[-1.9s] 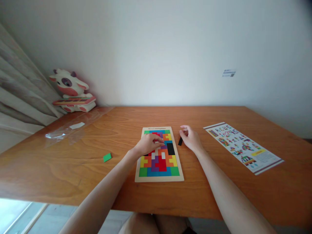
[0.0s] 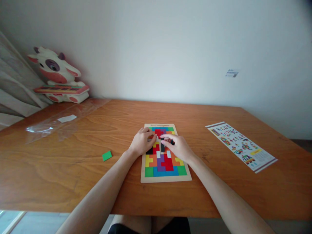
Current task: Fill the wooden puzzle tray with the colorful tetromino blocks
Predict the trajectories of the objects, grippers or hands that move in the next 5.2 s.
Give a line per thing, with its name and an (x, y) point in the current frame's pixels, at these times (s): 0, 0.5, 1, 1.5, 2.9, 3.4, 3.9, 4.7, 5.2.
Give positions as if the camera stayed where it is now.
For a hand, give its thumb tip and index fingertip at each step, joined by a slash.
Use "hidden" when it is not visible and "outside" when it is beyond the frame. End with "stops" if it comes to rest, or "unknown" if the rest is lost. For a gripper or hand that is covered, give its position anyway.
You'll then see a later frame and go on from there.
green square block: (107, 155) (107, 155) (105, 157) (103, 160) (162, 142) (162, 141) stops
left hand: (156, 135)/(156, 139) (156, 136)/(156, 139) (139, 135)/(139, 134) (107, 158)/(105, 153) (163, 140)/(162, 140) (154, 130)/(155, 129) (130, 121)/(132, 123) (163, 142)/(164, 141) (160, 137)/(159, 139)
right hand: (161, 142)/(159, 138) (158, 148)/(159, 142) (179, 130)/(178, 129) (181, 127)/(180, 128) (179, 130)/(178, 129) (187, 125)/(185, 125) (193, 121)/(188, 126) (181, 127)/(180, 128) (168, 142)/(166, 140)

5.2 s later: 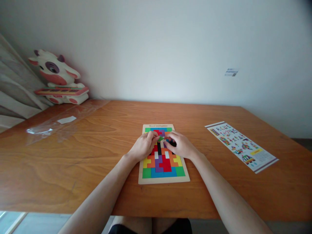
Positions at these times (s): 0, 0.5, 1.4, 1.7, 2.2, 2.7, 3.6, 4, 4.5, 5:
green square block: (160, 139) (160, 139) (160, 136) (164, 138) (158, 134) (157, 133) (159, 135) (158, 135) (159, 135) (160, 139)
black bar block: (159, 149) (159, 149) (159, 149) (159, 149) (159, 149) (160, 146) (162, 131) (162, 131) (163, 133) (162, 134)
purple block: (165, 142) (164, 142) (167, 143) hidden hidden hidden hidden hidden hidden (157, 133)
orange block: (169, 151) (169, 151) (169, 151) (169, 151) (169, 151) (169, 151) (169, 151) (166, 150) (170, 135) (173, 138)
left hand: (158, 138)/(157, 139) (158, 138)/(157, 140) (158, 135)/(157, 137) (161, 136)/(160, 137) (158, 131)/(156, 134) (156, 130)/(154, 133) (157, 133)/(158, 131) (157, 132)/(157, 130) (157, 132)/(156, 131) (160, 135)/(156, 134)
right hand: (166, 142)/(164, 140) (164, 143)/(166, 140) (166, 141)/(167, 141) (166, 135)/(165, 135) (158, 155)/(160, 144) (159, 150)/(162, 142) (165, 141)/(166, 140) (164, 155)/(166, 150) (168, 136)/(168, 133) (162, 137)/(163, 137)

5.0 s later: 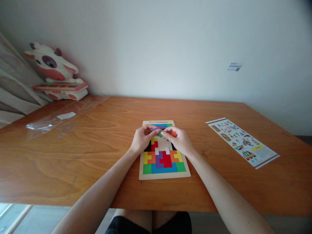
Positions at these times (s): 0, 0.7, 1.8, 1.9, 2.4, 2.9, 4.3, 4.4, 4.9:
black bar block: (162, 129) (155, 125) (157, 126) (156, 126) (157, 127) (157, 127) (166, 143) (166, 143) (164, 141)
purple block: (157, 129) (146, 124) (149, 125) (149, 125) (149, 125) (150, 125) (159, 140) (159, 140) (160, 138)
left hand: (160, 131)/(157, 129) (151, 124)/(150, 124) (154, 126)/(151, 126) (153, 126)/(151, 126) (153, 126)/(151, 126) (154, 126)/(151, 126) (164, 143)/(162, 141) (163, 143)/(162, 141) (163, 141)/(161, 138)
right hand: (162, 133)/(163, 133) (163, 142)/(160, 145) (173, 125)/(175, 126) (173, 125)/(174, 126) (172, 126)/(173, 126) (168, 131)/(167, 129) (171, 130)/(170, 127) (170, 130)/(170, 126) (165, 141)/(164, 140)

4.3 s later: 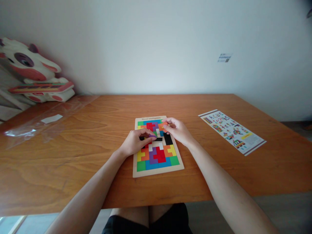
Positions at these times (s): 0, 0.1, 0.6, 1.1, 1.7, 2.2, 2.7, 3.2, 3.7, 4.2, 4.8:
black bar block: (158, 139) (158, 139) (156, 137) (164, 124) (160, 130) (159, 130) (156, 130) (157, 130) (158, 130) (160, 130) (157, 130)
purple block: (152, 136) (151, 137) (152, 134) (147, 128) (147, 130) (149, 126) (147, 127) (148, 127) (147, 127) (148, 127) (145, 132)
orange block: (163, 126) (163, 126) hidden hidden (168, 128) (153, 127) (150, 129) (150, 130) (150, 130) (151, 130) (149, 132)
red block: (148, 143) (148, 143) (148, 143) (148, 143) (148, 143) (148, 143) (148, 143) (148, 143) (148, 143) (148, 142) (162, 130)
left hand: (156, 139)/(154, 138) (155, 139)/(154, 137) (155, 137)/(154, 135) (149, 129)/(148, 126) (150, 130)/(148, 129) (151, 129)/(152, 128) (148, 126)/(150, 126) (150, 127)/(151, 127) (150, 128)/(150, 127) (150, 127)/(151, 127) (148, 129)/(147, 130)
right hand: (163, 126)/(162, 123) (162, 126)/(162, 122) (158, 137)/(156, 137) (166, 124)/(165, 125) (163, 129)/(162, 129) (154, 130)/(155, 127) (156, 131)/(156, 134) (158, 134)/(155, 134) (152, 138)/(152, 138) (148, 140)/(150, 141) (163, 129)/(164, 129)

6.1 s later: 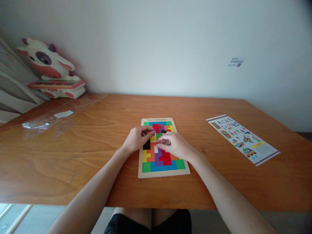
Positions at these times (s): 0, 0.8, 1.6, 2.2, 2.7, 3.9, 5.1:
black bar block: (165, 132) (165, 132) (165, 133) (168, 133) (167, 133) (160, 140) (160, 140)
red block: (168, 132) (167, 131) (168, 126) (158, 128) (158, 128) (158, 128) (161, 132)
right hand: (157, 145)/(157, 143) (169, 132)/(169, 131) (167, 132)/(168, 130) (167, 134)/(168, 130) (168, 134)/(168, 131) (173, 128)/(171, 128) (170, 136)/(165, 133)

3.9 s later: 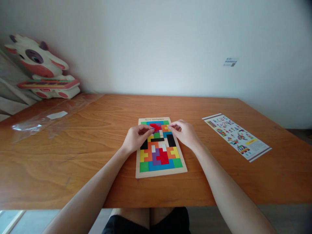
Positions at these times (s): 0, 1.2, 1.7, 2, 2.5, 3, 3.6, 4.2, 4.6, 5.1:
purple block: (152, 130) (155, 136) (155, 136) (155, 135) (154, 134) (151, 130) stops
blue block: (167, 134) (167, 133) (167, 134) (167, 133) (170, 128) (172, 122) (166, 135) (165, 134) (165, 134) hidden
right hand: (170, 127)/(169, 127) (167, 136)/(163, 132) (166, 137)/(163, 133) (166, 136)/(163, 132) (165, 132)/(162, 132) (175, 118)/(171, 120) (167, 136)/(164, 137) (162, 136)/(158, 132) (162, 134)/(157, 132) (163, 132)/(157, 131)

